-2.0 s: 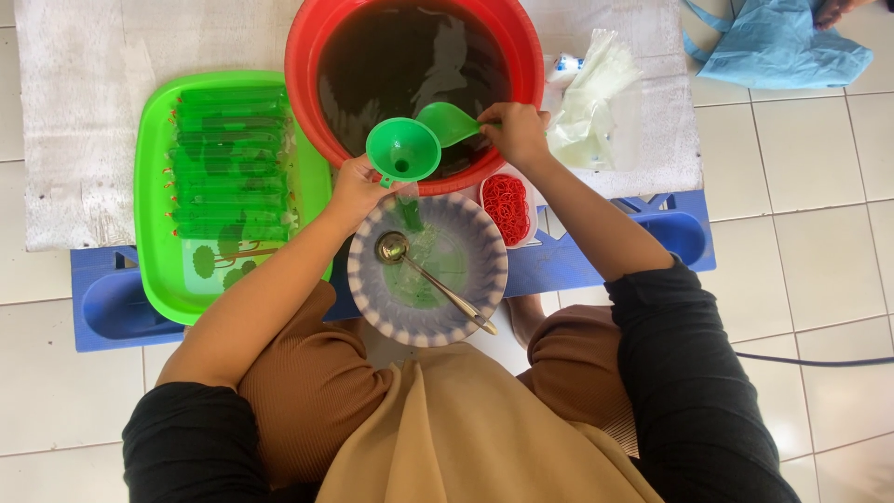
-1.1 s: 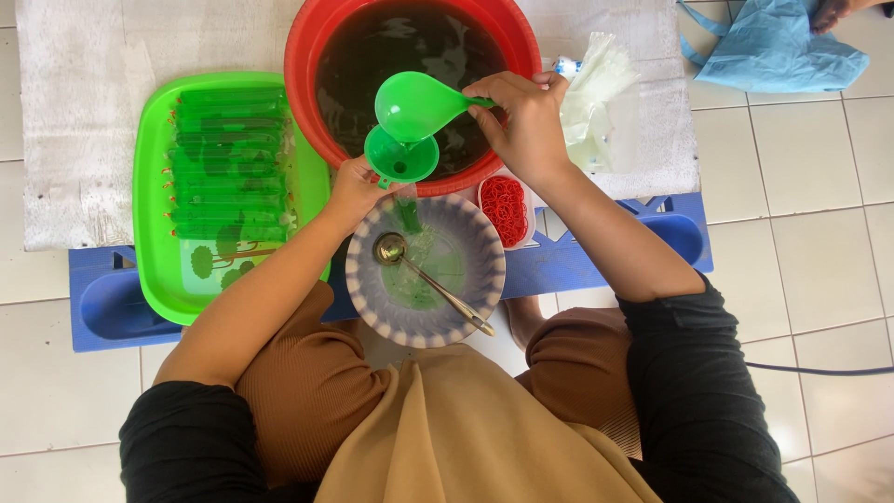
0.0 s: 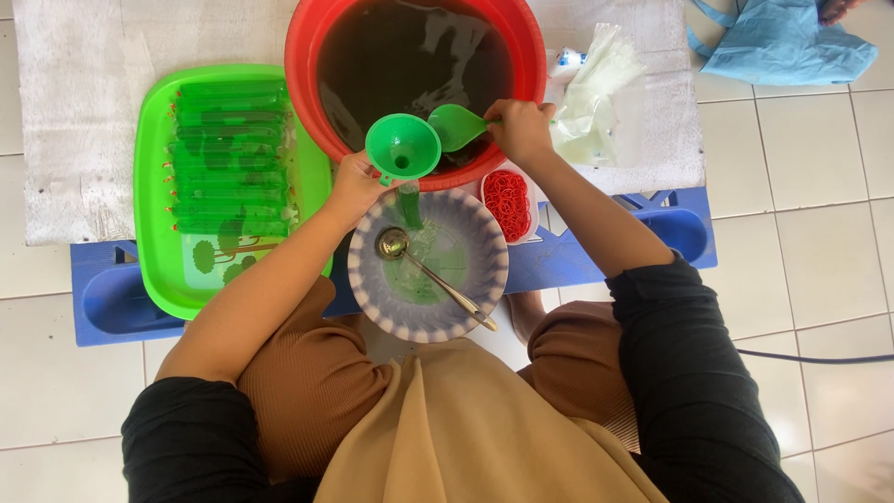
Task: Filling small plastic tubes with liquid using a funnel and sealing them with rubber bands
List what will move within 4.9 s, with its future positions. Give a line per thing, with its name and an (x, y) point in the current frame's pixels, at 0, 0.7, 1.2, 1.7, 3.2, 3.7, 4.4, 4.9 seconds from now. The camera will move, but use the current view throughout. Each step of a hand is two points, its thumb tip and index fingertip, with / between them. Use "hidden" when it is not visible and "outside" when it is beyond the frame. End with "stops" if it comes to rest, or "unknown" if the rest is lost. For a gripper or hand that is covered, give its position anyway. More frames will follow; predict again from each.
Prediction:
green plastic ladle: (462, 126) (443, 93) (424, 118) (438, 87) (454, 80) (429, 110) (440, 92) (455, 75)
left hand: (414, 176)/(407, 161) (412, 178)/(408, 158) (411, 177)/(406, 163) (410, 179)/(408, 160) (412, 172)/(399, 144) (411, 171)/(399, 152) stops
right hand: (494, 128)/(490, 121) (489, 101)/(487, 88) (471, 113)/(465, 103) (493, 89)/(484, 79) (499, 90)/(493, 83) (478, 112)/(475, 100) (492, 102)/(492, 86) (503, 91)/(502, 73)

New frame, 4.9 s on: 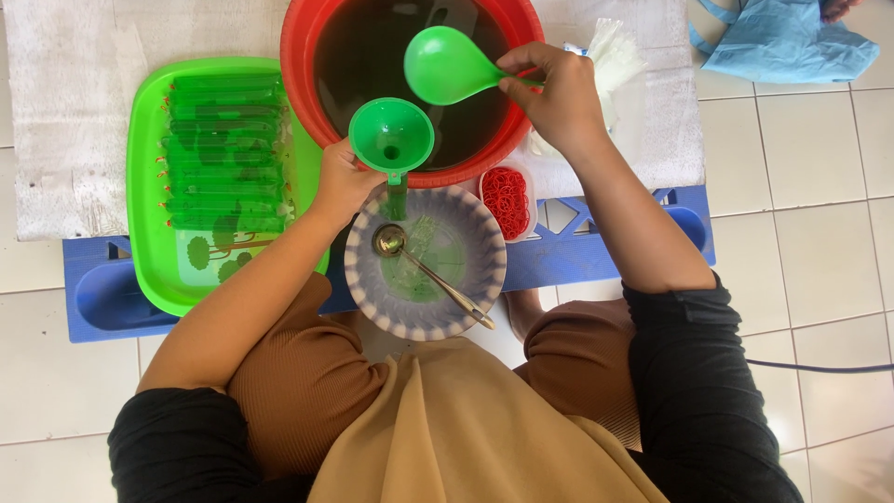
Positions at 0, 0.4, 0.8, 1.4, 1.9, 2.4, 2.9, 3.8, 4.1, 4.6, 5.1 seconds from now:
green plastic funnel: (391, 136) (389, 135) (384, 140) (359, 163) (376, 174) (440, 239) (416, 245) stops
green plastic ladle: (454, 67) (463, 124) (453, 156) (444, 237) stops
clear plastic tube of green liquid: (397, 200) (396, 200) (397, 200) (385, 215) (390, 224) (397, 195) (423, 193) (427, 170) (428, 170) (432, 178) (458, 192)
left hand: (404, 169)/(395, 151) (401, 168)/(393, 153) (399, 174)/(390, 159) (383, 192)/(374, 182) (396, 199)/(349, 208) (409, 178)/(404, 168) (432, 170)/(432, 167) (407, 129)/(423, 127) (400, 126)/(416, 120) (425, 143)/(434, 130) (465, 178)/(473, 163)
right hand: (503, 84)/(502, 66) (505, 117)/(490, 111) (489, 157)/(477, 147) (475, 220)/(463, 215) (410, 212)/(408, 197) (465, 231)/(460, 226) (429, 203)/(433, 158) (431, 129)/(431, 135) (427, 124)/(430, 130) (435, 143)/(436, 144) (463, 178)/(478, 160)

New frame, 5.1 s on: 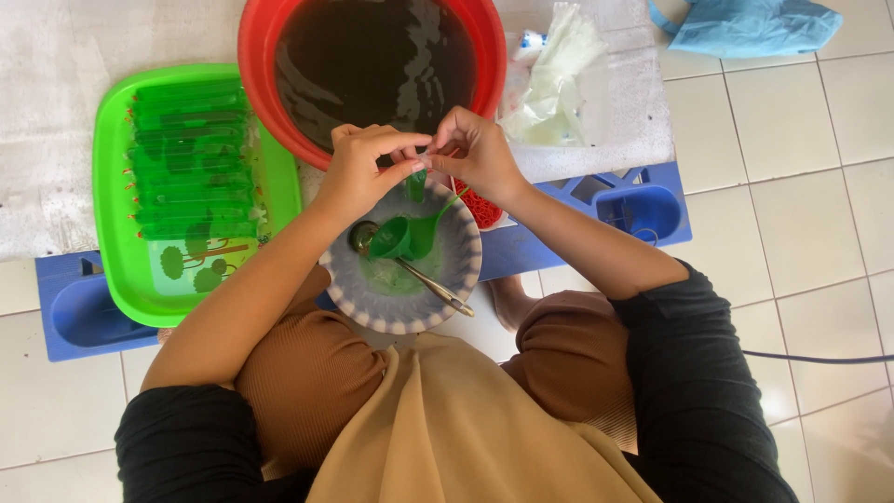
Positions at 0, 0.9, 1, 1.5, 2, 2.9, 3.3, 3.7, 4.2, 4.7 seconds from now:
clear plastic tube of green liquid: (416, 179) (455, 178) (455, 177) (452, 179) (419, 196) (436, 195) (443, 190) (441, 191) (440, 192) (434, 187)
red rubber band: hidden hidden hidden hidden hidden hidden hidden hidden (494, 171) (483, 124)
left hand: (421, 164)/(427, 148) (462, 157)/(466, 158) (464, 160)/(467, 159) (459, 163)/(461, 161) (427, 172)/(428, 173) (439, 176)/(437, 175) (448, 174)/(448, 171) (447, 174)/(446, 170) (445, 176)/(446, 173) (437, 167)/(434, 166)
right hand: (421, 165)/(434, 146) (497, 185)/(489, 186) (494, 184)/(488, 185) (494, 180)/(490, 184) (493, 170)/(488, 166) (495, 186)/(488, 173) (493, 179)/(487, 174) (498, 172)/(490, 167) (498, 176)/(491, 172) (484, 126)/(482, 124)

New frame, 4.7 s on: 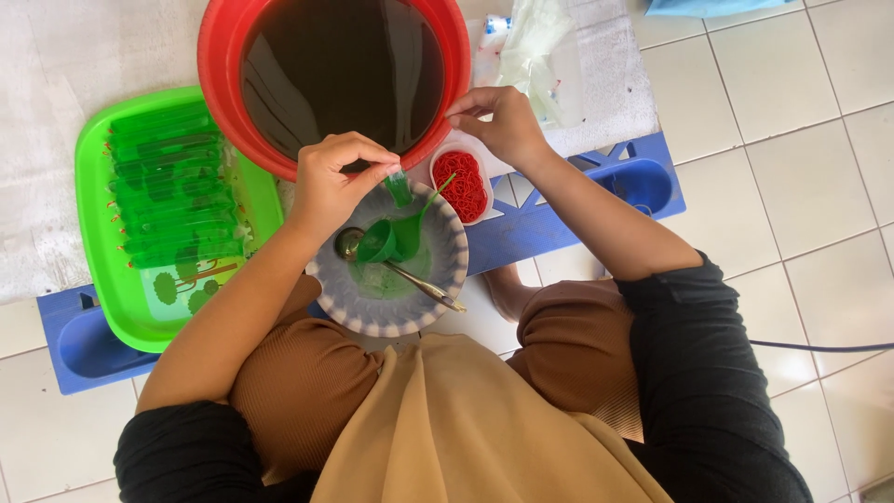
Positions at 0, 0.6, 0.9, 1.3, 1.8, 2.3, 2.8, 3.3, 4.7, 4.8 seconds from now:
clear plastic tube of green liquid: (398, 186) (315, 166) (291, 170) (305, 170) (302, 182) (285, 186) (304, 184) (308, 185) (327, 189) (330, 187)
red rubber band: (447, 116) (323, 108) (276, 116) (291, 131) (288, 137) (291, 147) (291, 143) (300, 146) (305, 133) (304, 130)
left hand: (399, 165)/(395, 165) (306, 110)/(307, 115) (240, 111)/(246, 100) (291, 154)/(268, 127) (298, 143)/(276, 125) (279, 144)/(276, 141) (283, 150)/(280, 141) (291, 163)/(291, 145) (327, 161)/(324, 157) (325, 155)/(322, 153)
right hand: (449, 118)/(446, 116) (324, 116)/(312, 108) (276, 114)/(282, 115) (290, 126)/(293, 131) (287, 134)/(289, 138) (298, 151)/(283, 140) (294, 145)/(285, 145) (301, 148)/(301, 150) (311, 135)/(314, 125) (308, 129)/(314, 122)

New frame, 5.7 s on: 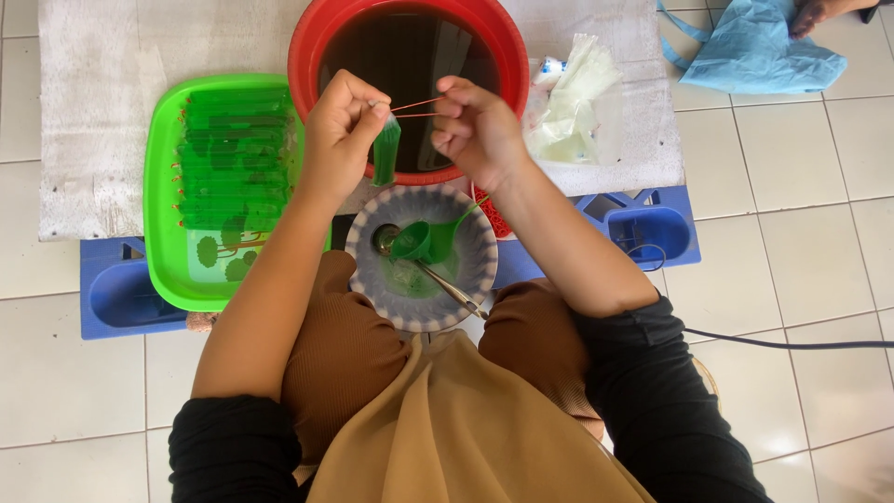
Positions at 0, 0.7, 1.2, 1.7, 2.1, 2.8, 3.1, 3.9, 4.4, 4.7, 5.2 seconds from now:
clear plastic tube of green liquid: (386, 149) (465, 211) (516, 168) (507, 173) (557, 107) (485, 113) (466, 120) (450, 156) (449, 174) (440, 171) (445, 144)
red rubber band: (416, 108) (428, 135) (448, 96) (442, 91) (434, 81) (504, 79) (459, 102) (453, 124) (457, 140) (451, 142) (438, 118)
left hand: (384, 105)/(383, 112) (448, 112)/(445, 110) (459, 60)/(451, 62) (441, 61)/(436, 64) (425, 50)/(420, 51) (477, 100)/(471, 111) (453, 88)/(447, 100) (463, 109)/(450, 114) (440, 145)/(462, 140) (445, 146)/(447, 148) (431, 104)/(435, 113)
right hand: (449, 94)/(446, 85) (394, 163)/(405, 170) (429, 143)/(417, 151) (447, 110)/(438, 143) (456, 123)/(462, 143) (508, 71)/(532, 18) (470, 97)/(512, 14) (444, 129)/(471, 44) (441, 148)/(473, 111) (440, 150)/(467, 129) (441, 120)/(441, 120)

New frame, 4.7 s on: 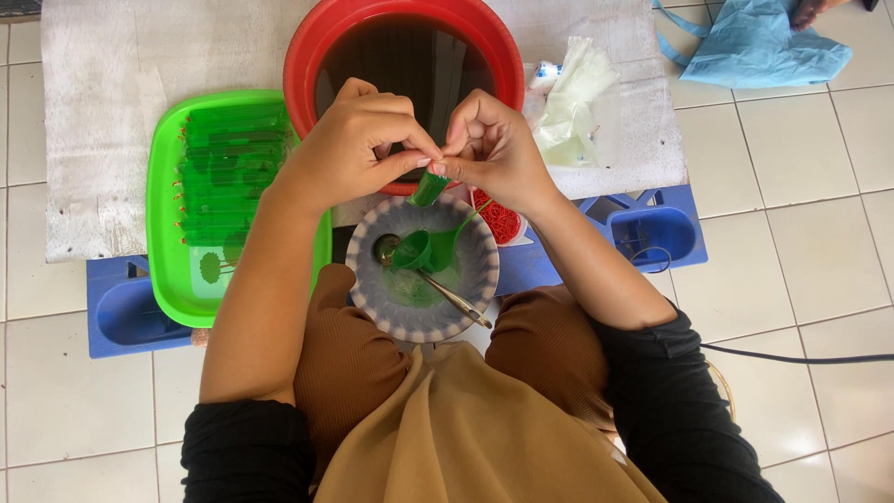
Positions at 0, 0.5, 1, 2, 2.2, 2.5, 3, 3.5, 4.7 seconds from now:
clear plastic tube of green liquid: (430, 186) (435, 158) (430, 159) (429, 153) (424, 153) (420, 150) (423, 168) stops
red rubber band: (440, 156) (427, 133) (419, 129) (421, 116) (419, 116) (421, 107) (430, 128) (420, 148) (425, 132)
left hand: (435, 161)/(437, 162) (419, 119)/(423, 128) (402, 118)/(406, 126) (412, 96)/(421, 81) (416, 105)/(427, 83) (430, 103)/(434, 94) (431, 136)/(437, 128) (423, 159)/(424, 151) (422, 130)/(426, 130)
right hand: (430, 165)/(455, 143) (431, 134)/(431, 134) (434, 125)/(427, 128) (447, 124)/(438, 129) (443, 123)/(433, 127) (429, 119)/(420, 122) (426, 132)/(448, 130) (420, 150)/(431, 151) (445, 120)/(444, 126)

